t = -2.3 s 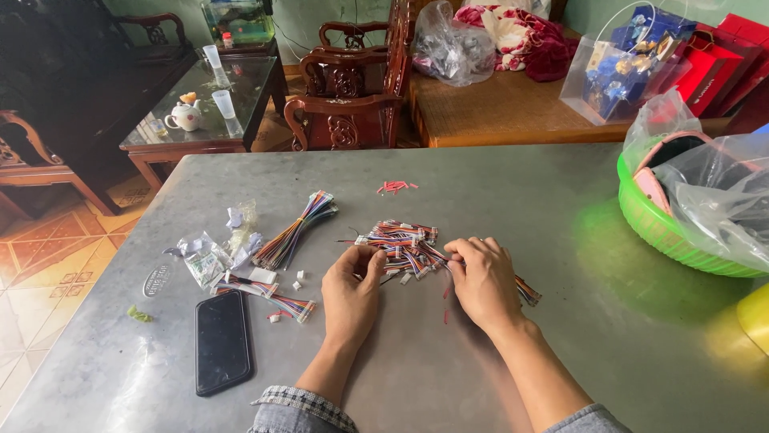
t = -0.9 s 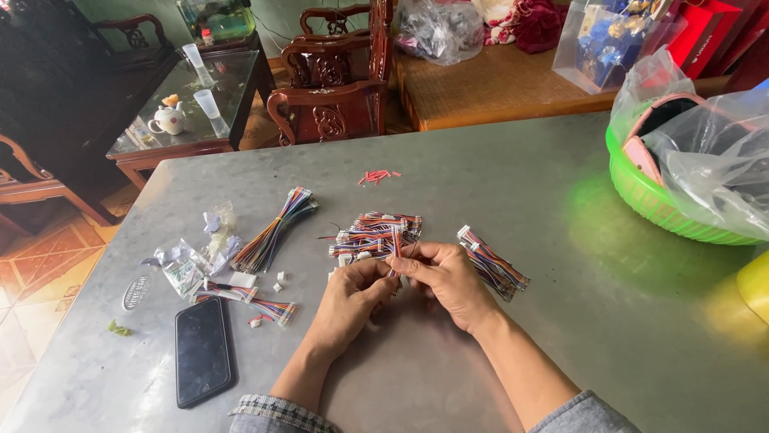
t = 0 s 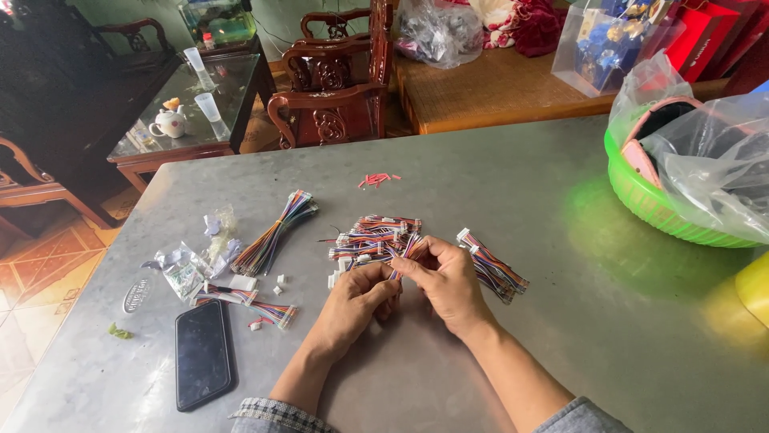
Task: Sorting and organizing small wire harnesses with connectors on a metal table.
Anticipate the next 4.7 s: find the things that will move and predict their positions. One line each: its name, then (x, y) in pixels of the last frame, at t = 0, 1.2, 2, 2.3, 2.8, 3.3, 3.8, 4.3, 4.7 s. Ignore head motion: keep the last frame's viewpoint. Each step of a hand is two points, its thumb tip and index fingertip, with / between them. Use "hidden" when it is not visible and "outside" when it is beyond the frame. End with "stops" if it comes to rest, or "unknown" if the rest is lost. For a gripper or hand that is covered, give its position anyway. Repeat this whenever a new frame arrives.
left hand: (398, 285)/(403, 293) (398, 282)/(396, 294) (399, 280)/(403, 288) (381, 274)/(385, 266) (396, 290)/(387, 274) (395, 282)/(390, 275) (374, 258)/(385, 256) (380, 262)/(386, 257) (380, 266)/(387, 261)
right hand: (391, 258)/(402, 262) (409, 239)/(415, 265) (394, 253)/(395, 257) (410, 243)/(413, 240) (400, 255)/(405, 252) (402, 262)/(405, 259) (390, 272)/(396, 265) (387, 279)/(392, 272) (388, 288)/(390, 278)

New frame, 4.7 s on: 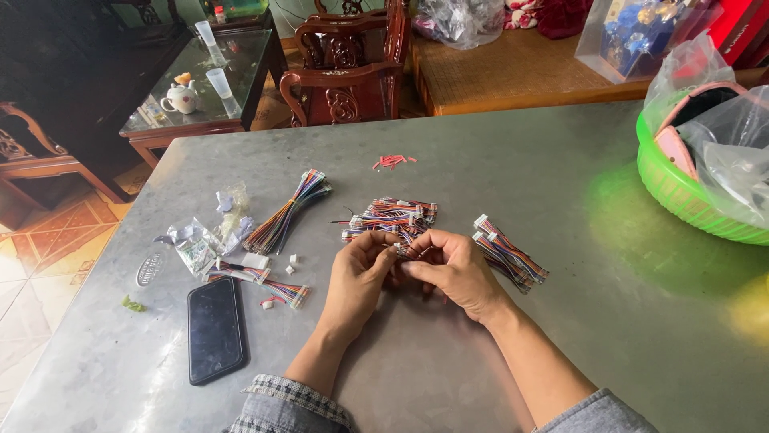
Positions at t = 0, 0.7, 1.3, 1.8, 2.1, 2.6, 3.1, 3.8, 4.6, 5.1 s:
left hand: (395, 249)/(401, 244) (402, 250)/(407, 243) (402, 260)/(408, 238) (403, 248)/(408, 247) (407, 251)/(411, 245) (404, 262)/(408, 240) (403, 263)/(408, 243) (409, 252)/(411, 247) (405, 264)/(409, 242) (406, 257)/(411, 247)
right hand: (402, 272)/(404, 262) (410, 254)/(416, 253) (411, 260)/(417, 257) (410, 263)/(413, 258) (412, 258)/(419, 253) (412, 263)/(420, 259) (406, 264)/(414, 258) (412, 259)/(420, 254) (413, 264)/(422, 259) (409, 266)/(415, 260)

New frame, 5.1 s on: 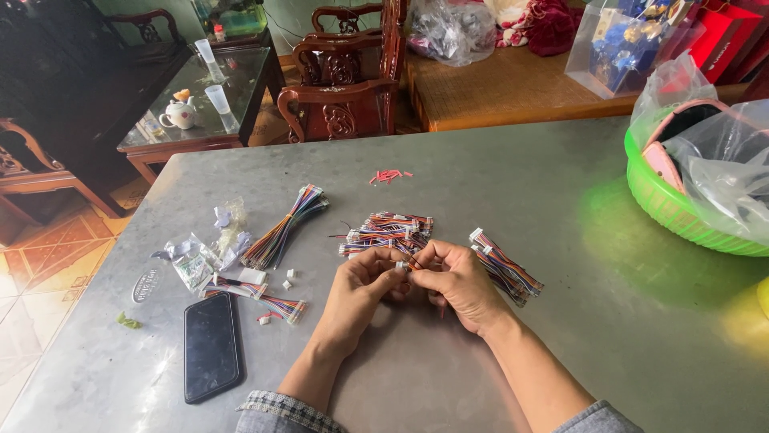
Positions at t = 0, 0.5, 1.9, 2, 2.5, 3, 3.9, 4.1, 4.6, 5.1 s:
right hand: (406, 279)/(412, 274) (415, 273)/(429, 271) (409, 273)/(419, 274) (407, 274)/(416, 273) (412, 273)/(423, 271) (412, 276)/(427, 273) (407, 273)/(418, 273) (409, 272)/(419, 271) (413, 273)/(425, 273) (404, 272)/(414, 271)

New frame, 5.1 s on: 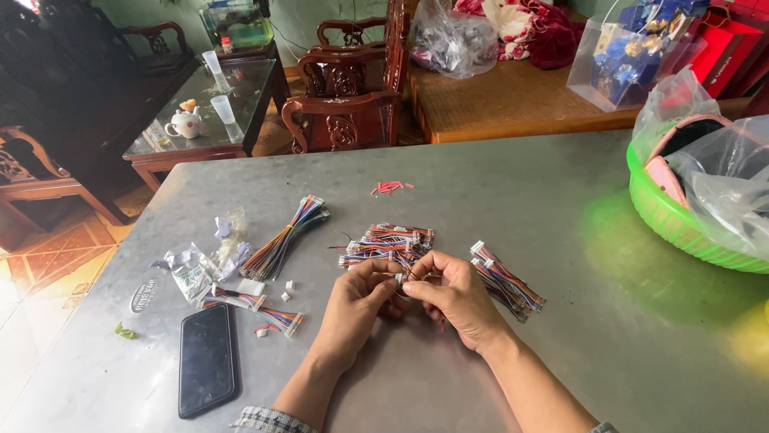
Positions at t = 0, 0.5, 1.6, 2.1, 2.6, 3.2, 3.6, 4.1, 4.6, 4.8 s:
multicolored wire harness: (407, 273) (406, 272) (410, 277) (409, 278) (409, 281) (408, 277) (441, 271) hidden hidden hidden
small white plastic connector: (400, 279) (403, 283) (402, 281) (402, 282) (403, 284) (402, 283) (458, 270) hidden hidden hidden
left hand: (395, 281)/(402, 276) (400, 275)/(401, 285) (396, 282)/(404, 271) (398, 280)/(403, 276) (398, 281)/(403, 277) (398, 281)/(403, 278) (350, 262)/(363, 257) (362, 287)/(377, 275) (366, 292)/(383, 272) (367, 293)/(381, 270)
right hand: (405, 285)/(415, 284) (406, 287)/(416, 287) (411, 289)/(418, 289) (414, 278)/(423, 282) (418, 288)/(430, 293) (411, 285)/(422, 292) (473, 272)/(479, 278) (404, 285)/(417, 279) (431, 264)/(434, 267) (424, 260)/(427, 264)

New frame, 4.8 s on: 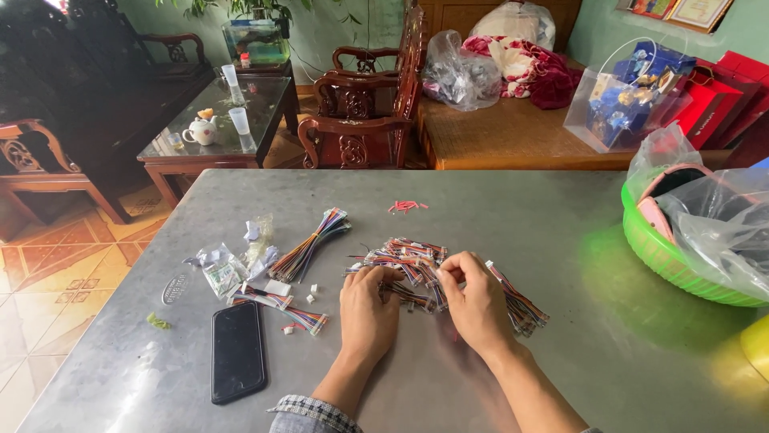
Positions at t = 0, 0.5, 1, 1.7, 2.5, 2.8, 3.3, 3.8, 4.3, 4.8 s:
multicolored wire harness: (433, 281) (435, 271) (431, 271) (441, 279) (433, 272) (436, 272) (425, 311) (437, 272) (449, 276) (449, 282)
left hand: (388, 300)/(402, 280) (389, 284)/(403, 276) (430, 297)/(433, 307) (429, 301)/(431, 313) (430, 295)/(431, 308) (430, 293)/(436, 299) (426, 293)/(427, 298) (435, 298)/(439, 310) stops
right hand: (444, 273)/(445, 277) (435, 291)/(435, 297) (434, 279)/(435, 287) (436, 277)/(440, 287) (433, 280)/(433, 292) (434, 279)/(434, 292) (423, 307)/(431, 320) (430, 283)/(432, 297) (438, 274)/(439, 289) (449, 267)/(462, 290)

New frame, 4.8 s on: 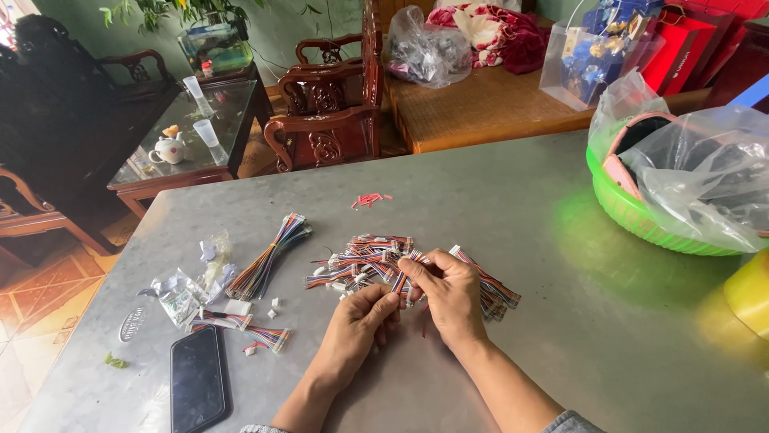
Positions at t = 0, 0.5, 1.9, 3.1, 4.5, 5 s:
multicolored wire harness: (405, 278) (392, 267) (415, 266) (389, 282) stops
small white plastic connector: hidden hidden hidden (364, 288) (380, 295) (380, 296)
left hand: (395, 294)/(398, 313) (391, 292)/(397, 303) (371, 301)/(369, 296) (361, 290)/(365, 279) (374, 290)/(380, 291) (373, 291)/(377, 291)
right hand: (402, 262)/(418, 285) (415, 250)/(407, 259) (409, 272)/(406, 270) (379, 297)/(381, 296) (377, 305)/(383, 300) (381, 300)/(383, 299)

